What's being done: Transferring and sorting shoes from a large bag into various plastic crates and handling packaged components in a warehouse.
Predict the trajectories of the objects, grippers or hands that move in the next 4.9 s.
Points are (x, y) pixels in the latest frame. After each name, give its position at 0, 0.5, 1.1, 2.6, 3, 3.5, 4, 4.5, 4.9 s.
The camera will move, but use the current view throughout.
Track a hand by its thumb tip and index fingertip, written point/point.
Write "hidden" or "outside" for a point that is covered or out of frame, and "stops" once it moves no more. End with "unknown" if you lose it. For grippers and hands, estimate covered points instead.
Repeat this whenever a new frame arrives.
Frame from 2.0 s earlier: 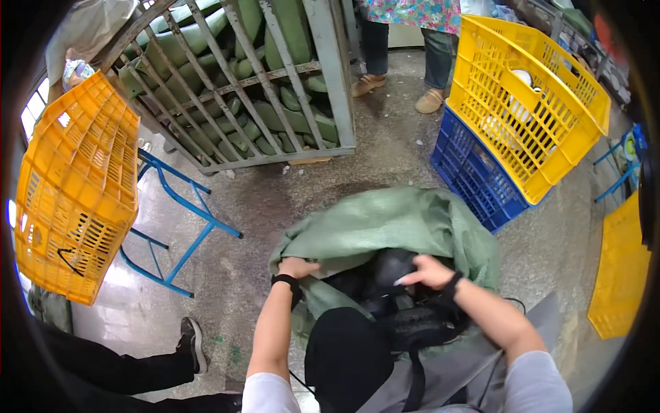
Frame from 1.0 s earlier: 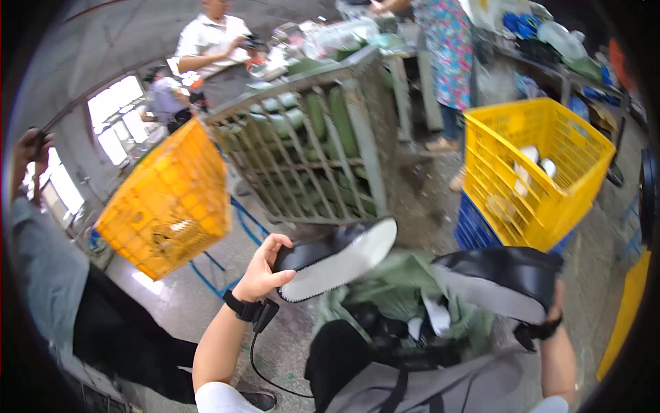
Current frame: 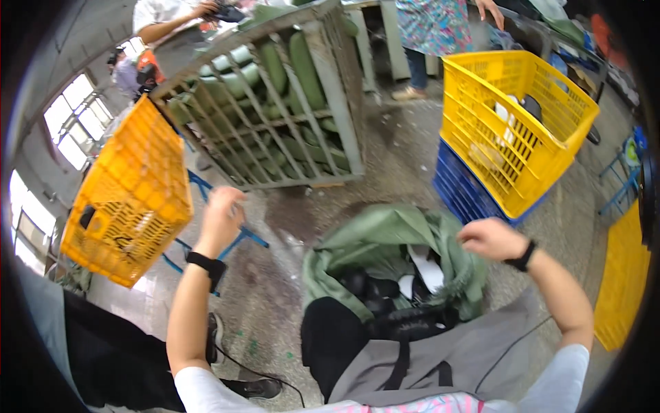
green woven sack: (392, 263) (392, 263) (392, 263) (392, 263) (392, 263) (392, 263) (408, 283) (404, 290) (414, 273)
black shoe with white sole: (425, 268) (435, 282) (467, 263) (493, 212) (551, 80) (546, 128) hidden hidden hidden
black shoe with white sole: hidden hidden hidden (170, 155) (79, 166) hidden hidden hidden hidden
black shoe with white sole: (412, 323) (412, 323) (412, 323) (412, 323) (412, 323) (412, 323) (412, 323) (407, 341) (459, 304)
left hand: (239, 208)/(242, 199) (400, 301)/(398, 287) (407, 266)/(402, 255) (170, 225)/(156, 199) (95, 167)/(76, 169) (294, 224)/(301, 214) (353, 356)/(356, 332) (348, 361)/(343, 360) (385, 317)/(375, 297)
right hand: (468, 245)/(462, 239) (440, 291)/(455, 279) (489, 256)/(486, 241) (545, 228)/(541, 206) (576, 110)/(574, 93) (474, 244)/(470, 240) (468, 321)/(468, 314) (443, 337)/(438, 332) (478, 306)/(472, 304)

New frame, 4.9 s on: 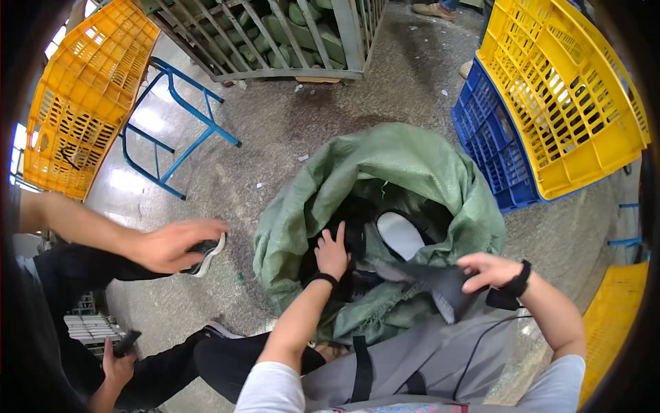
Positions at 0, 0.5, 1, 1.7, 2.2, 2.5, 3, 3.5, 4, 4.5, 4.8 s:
green woven sack: (376, 227) (376, 227) (376, 227) (376, 227) (376, 227) (376, 227) (376, 227) (376, 227) (350, 214) (357, 208) (317, 188)
black shoe with white sole: (438, 286) (471, 249) (494, 270) (461, 294) (490, 285) (349, 167) (437, 84) hidden hidden hidden hidden
black shoe with white sole: (345, 248) (372, 238) (407, 257) (454, 228) (519, 177) hidden hidden hidden hidden hidden hidden
left hand: (349, 255)/(342, 227) (322, 216)/(334, 206) (290, 204)/(314, 193) (456, 205)/(465, 197) (450, 299)/(465, 259) (323, 192)/(331, 164) (388, 68)/(350, 26) unknown
right hand: (463, 290)/(455, 282) (497, 250)/(484, 242) (483, 243)/(468, 244) (460, 213)/(442, 193) (515, 195)/(495, 197) unknown

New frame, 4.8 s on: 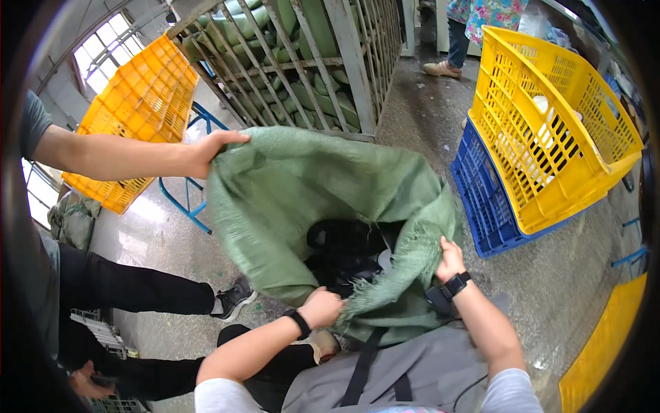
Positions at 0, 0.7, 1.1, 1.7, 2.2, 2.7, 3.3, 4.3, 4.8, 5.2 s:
green woven sack: (335, 232) (245, 280) hidden hidden hidden hidden hidden hidden hidden hidden
left hand: (333, 313)/(337, 308) (233, 336)/(235, 313) (277, 390)/(269, 368) (267, 394)/(271, 383) (268, 376)/(277, 371) (293, 402)/(302, 395) outside unknown
right hand: (441, 235)/(438, 230) (405, 244)/(402, 243) (387, 332)/(374, 316) (358, 345)/(347, 351) (373, 349)/(362, 352) (382, 400)/(368, 399) (278, 410)/(269, 395) outside unknown

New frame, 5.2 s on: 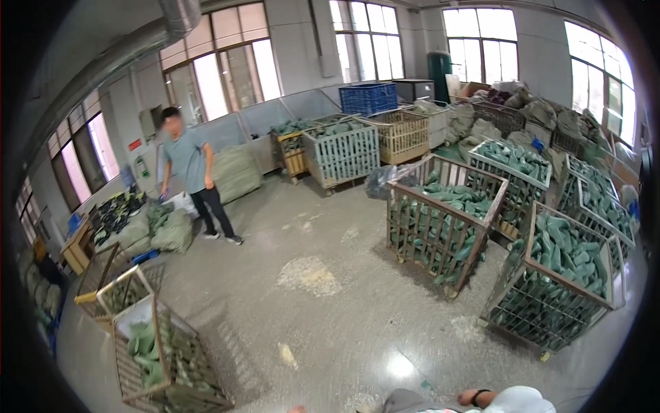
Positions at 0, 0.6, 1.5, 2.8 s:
left hand: (305, 410)/(303, 409) (292, 296)/(290, 302) (330, 190)/(328, 193) (388, 185)/(384, 187)
right hand: (461, 404)/(461, 403) (371, 188)/(370, 172) (376, 115)/(373, 104) (412, 189)/(416, 192)

